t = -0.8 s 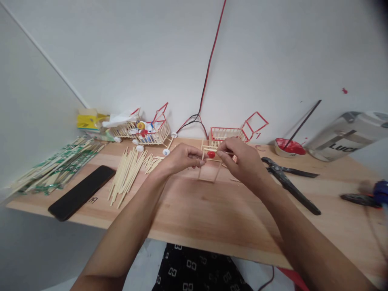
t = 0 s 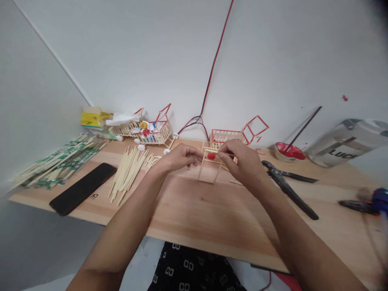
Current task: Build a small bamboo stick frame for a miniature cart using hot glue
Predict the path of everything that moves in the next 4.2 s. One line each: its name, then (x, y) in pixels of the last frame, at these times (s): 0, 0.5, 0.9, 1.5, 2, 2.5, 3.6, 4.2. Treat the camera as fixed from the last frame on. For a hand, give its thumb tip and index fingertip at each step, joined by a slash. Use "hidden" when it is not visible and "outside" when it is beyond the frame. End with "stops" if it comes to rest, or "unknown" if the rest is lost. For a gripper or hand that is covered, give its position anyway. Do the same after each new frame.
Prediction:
left hand: (199, 162)/(206, 158) (198, 148)/(200, 150) (196, 141)/(193, 154) (193, 136)/(195, 141) (165, 121)/(168, 138) (171, 122)/(171, 132) (199, 153)/(198, 149) (167, 130)/(171, 136)

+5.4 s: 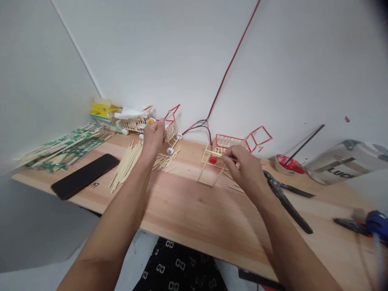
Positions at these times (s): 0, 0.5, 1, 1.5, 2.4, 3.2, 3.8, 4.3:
left hand: (166, 117)/(162, 133) (176, 127)/(169, 138) (179, 130)/(171, 141) (186, 138)/(183, 143) (209, 159)/(209, 159) (209, 159)/(208, 159) (210, 160)/(208, 159) (205, 155)/(203, 156)

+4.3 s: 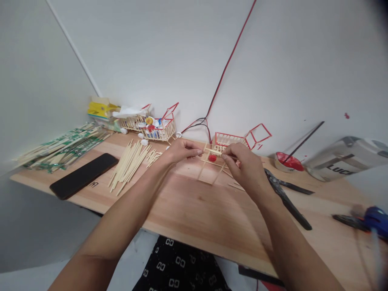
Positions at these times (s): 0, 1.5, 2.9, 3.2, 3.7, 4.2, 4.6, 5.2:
left hand: (204, 153)/(202, 154) (193, 139)/(186, 147) (184, 140)/(188, 136) (180, 140)/(187, 134) (191, 135)/(182, 149) (201, 141)/(205, 141) (200, 146)/(213, 148) (197, 148)/(212, 152)

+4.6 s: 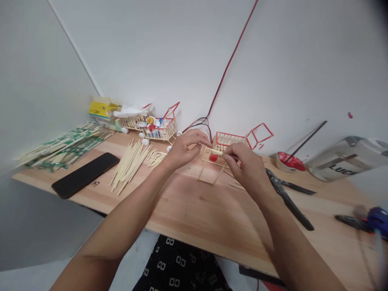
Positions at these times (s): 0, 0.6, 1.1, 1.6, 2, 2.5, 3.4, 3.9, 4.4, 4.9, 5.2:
short bamboo stick: (216, 151) (216, 151) (216, 151) (215, 151) (215, 151) (215, 151) (214, 150) (212, 150) (212, 150) (217, 159) (216, 161)
left hand: (200, 145)/(214, 148) (198, 147)/(214, 151) (198, 148)/(212, 151) (211, 161)/(214, 159) stops
right hand: (225, 156)/(227, 160) (225, 156)/(227, 160) (226, 156)/(226, 159) (226, 156)/(226, 160) (226, 156)/(226, 160) (226, 156)/(225, 159) (222, 154)/(216, 146) (222, 155)/(213, 150) (222, 156)/(214, 149) (224, 167)/(226, 154) (220, 175)/(225, 164)

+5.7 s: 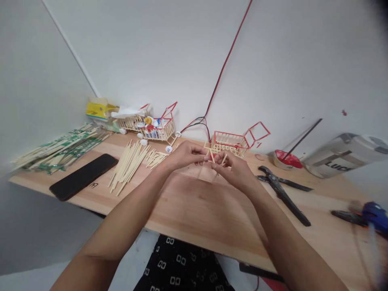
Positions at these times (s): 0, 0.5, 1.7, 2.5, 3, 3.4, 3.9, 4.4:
right hand: (213, 164)/(216, 163) (220, 157)/(219, 157) (224, 154)/(221, 156) stops

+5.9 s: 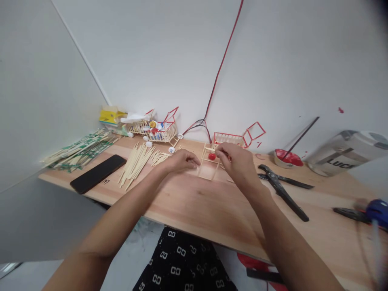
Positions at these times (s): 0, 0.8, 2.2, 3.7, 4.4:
left hand: (197, 168)/(200, 166) (187, 170)/(196, 154) (118, 164)/(116, 166) (205, 158)/(205, 153) (208, 156)/(208, 155)

